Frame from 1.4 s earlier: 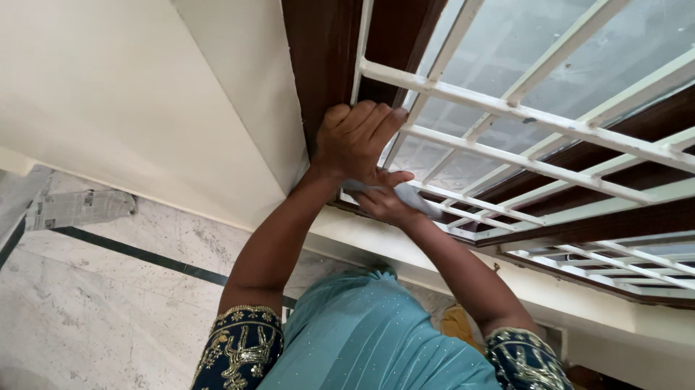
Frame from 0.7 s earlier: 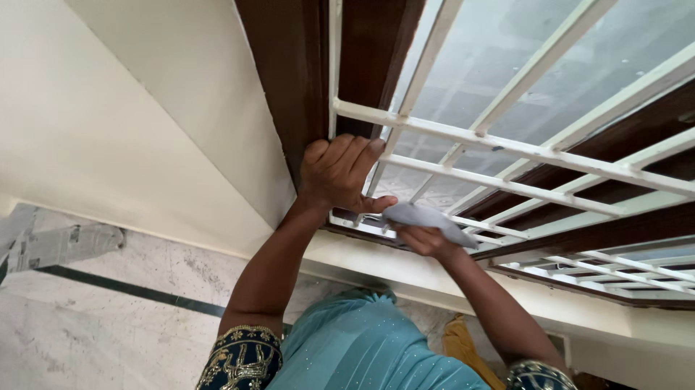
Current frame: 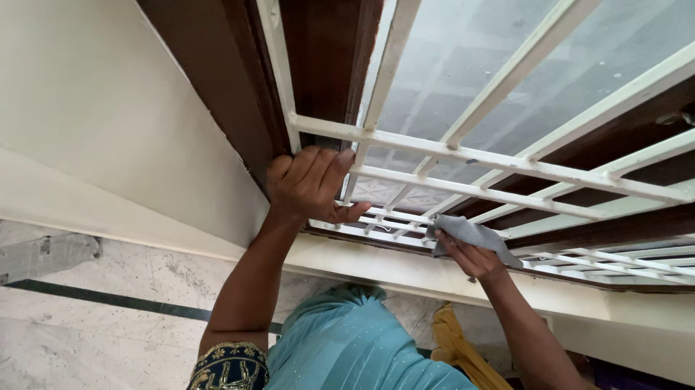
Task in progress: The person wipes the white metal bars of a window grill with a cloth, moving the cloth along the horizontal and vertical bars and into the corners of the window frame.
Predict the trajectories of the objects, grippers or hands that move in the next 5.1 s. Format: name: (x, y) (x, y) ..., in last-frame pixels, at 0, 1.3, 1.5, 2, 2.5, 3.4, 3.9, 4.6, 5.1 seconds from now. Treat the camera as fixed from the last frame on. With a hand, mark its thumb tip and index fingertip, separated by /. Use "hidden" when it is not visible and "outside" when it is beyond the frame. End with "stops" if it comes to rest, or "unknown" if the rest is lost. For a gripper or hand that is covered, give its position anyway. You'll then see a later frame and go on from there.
grey cleaning cloth: (474, 235) (414, 217) (385, 212) (470, 218) (466, 238) (453, 243) (530, 228) (478, 217) (506, 251)
left hand: (369, 201)/(343, 151) (364, 176)/(343, 141) (366, 177)/(347, 143) (368, 185)/(344, 145) (366, 189)/(344, 147) (363, 196)/(339, 153) (369, 193)/(346, 149) (362, 188)/(338, 150) (358, 190)/(336, 153)
right hand: (446, 233)/(435, 229) (385, 216)/(377, 212) (345, 217)/(342, 217) (463, 214)/(509, 222) (486, 201)/(478, 195) (458, 241)/(462, 240) (537, 225)/(545, 226) (484, 208)/(501, 187) (543, 249)/(543, 241)

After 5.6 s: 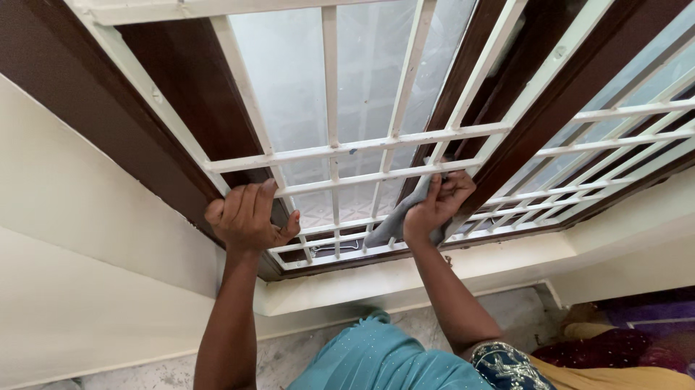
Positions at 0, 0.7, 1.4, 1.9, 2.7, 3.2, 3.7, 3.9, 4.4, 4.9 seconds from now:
grey cleaning cloth: (406, 211) (411, 211) (389, 205) (372, 203) (359, 220) (348, 230) (332, 217) (330, 241) (338, 231) (329, 231)
left hand: (295, 206)/(269, 183) (293, 202)/(267, 182) (300, 207)/(273, 186) (299, 205)/(274, 185) (298, 206)/(271, 185) (313, 237)/(270, 185) (316, 237)/(272, 180) (317, 231)/(271, 178) (313, 223)/(270, 179) (310, 214)/(273, 176)
right hand: (438, 176)/(448, 178) (422, 177)/(417, 172) (381, 206)/(382, 191) (379, 202)/(376, 205) (331, 214)/(315, 209) (320, 255)/(328, 226) (306, 234)/(304, 206) (311, 259)/(294, 235) (305, 228)/(302, 227) (300, 241)/(292, 233)

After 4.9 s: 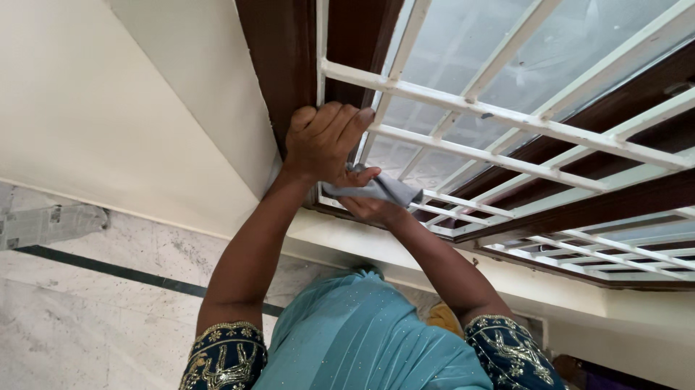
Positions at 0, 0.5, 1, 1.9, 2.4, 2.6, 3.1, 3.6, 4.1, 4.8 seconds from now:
grey cleaning cloth: (381, 190) (439, 204) (399, 207) (400, 210) (411, 206) (381, 198) (479, 191) (454, 202) (434, 174) (424, 223)
left hand: (386, 165)/(366, 108) (382, 161)/(362, 114) (377, 162)/(358, 119) (376, 157)/(358, 119) (378, 151)/(359, 114) (379, 151)/(363, 113) (379, 149)/(359, 113) (378, 156)/(360, 118) (377, 154)/(359, 115) (364, 242)/(367, 217)
right hand: (349, 187)/(344, 175) (392, 206)/(384, 199) (373, 214)/(366, 208) (365, 210)/(363, 198) (377, 211)/(378, 197) (349, 203)/(347, 187) (436, 184)/(426, 166) (454, 225)/(449, 207) (452, 155)/(471, 151) (435, 232)/(441, 201)

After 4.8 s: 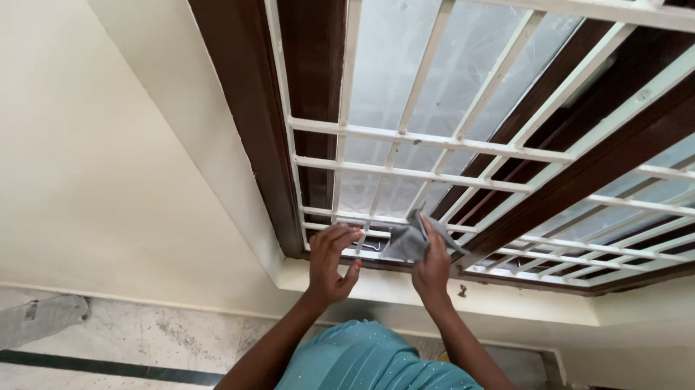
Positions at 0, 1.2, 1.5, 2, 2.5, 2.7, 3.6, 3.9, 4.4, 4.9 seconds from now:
grey cleaning cloth: (410, 241) (345, 167) (352, 188) (318, 206) (298, 172) (301, 173) (328, 194) (279, 252) (352, 208) (322, 219)
left hand: (355, 260)/(354, 236) (349, 164)/(339, 147) (356, 171)/(361, 180) (327, 222)/(330, 199) (301, 171)/(270, 154) (292, 183)/(282, 156) (336, 209)/(341, 197) (265, 274)/(252, 257) (365, 210)/(334, 181) (313, 220)/(308, 223)
right hand: (422, 248)/(423, 219) (449, 194)/(457, 192) (446, 194)/(454, 191) (445, 197)/(455, 190) stops

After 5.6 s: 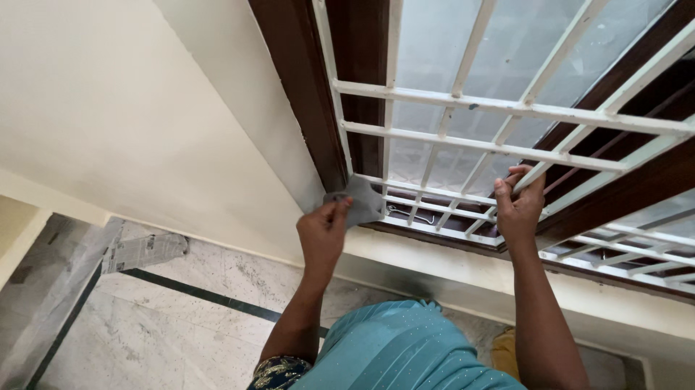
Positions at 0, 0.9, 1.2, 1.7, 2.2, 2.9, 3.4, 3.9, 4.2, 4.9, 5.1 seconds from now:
grey cleaning cloth: (357, 202) (369, 174) (363, 181) (402, 189) (398, 186) (471, 195) (462, 197) (512, 192) (483, 200) (454, 220) (437, 264)
left hand: (352, 203)/(343, 217) (390, 188)/(377, 169) (386, 194)/(379, 181) (425, 198)/(434, 182) (410, 202)/(431, 188) (497, 217)/(484, 210) (460, 218)/(478, 207) (509, 167)/(492, 160) (496, 173)/(492, 176) (438, 227)/(452, 207) (436, 242)/(442, 227)
right hand: (499, 180)/(515, 169) (495, 182)/(510, 172) (498, 186)/(513, 176) (496, 187)/(510, 178) (496, 186)/(509, 177) (536, 201)/(514, 184) (544, 201)/(514, 185) (540, 198)/(523, 180) (535, 198)/(518, 182) (468, 228)/(504, 204) (452, 249)/(457, 228)

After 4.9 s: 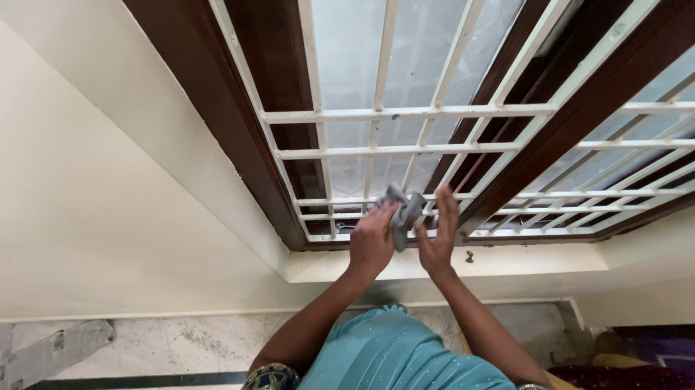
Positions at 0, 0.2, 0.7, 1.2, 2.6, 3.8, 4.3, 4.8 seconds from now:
grey cleaning cloth: (402, 214) (398, 259) (382, 247) (392, 210) (338, 204) (494, 189) (441, 230) (452, 220)
left hand: (390, 224)/(397, 203) (392, 239)/(393, 224) (387, 237)/(382, 228) (371, 207)/(364, 199) (308, 201)/(307, 192) (349, 208)/(342, 189) (350, 204)/(343, 186) (349, 205)/(343, 184)
right hand: (416, 219)/(440, 190) (407, 241)/(406, 221) (404, 240)/(408, 227) (407, 217)/(408, 203) (324, 214)/(313, 200) (498, 191)/(504, 178) (459, 236)/(456, 220) (458, 220)/(459, 208)

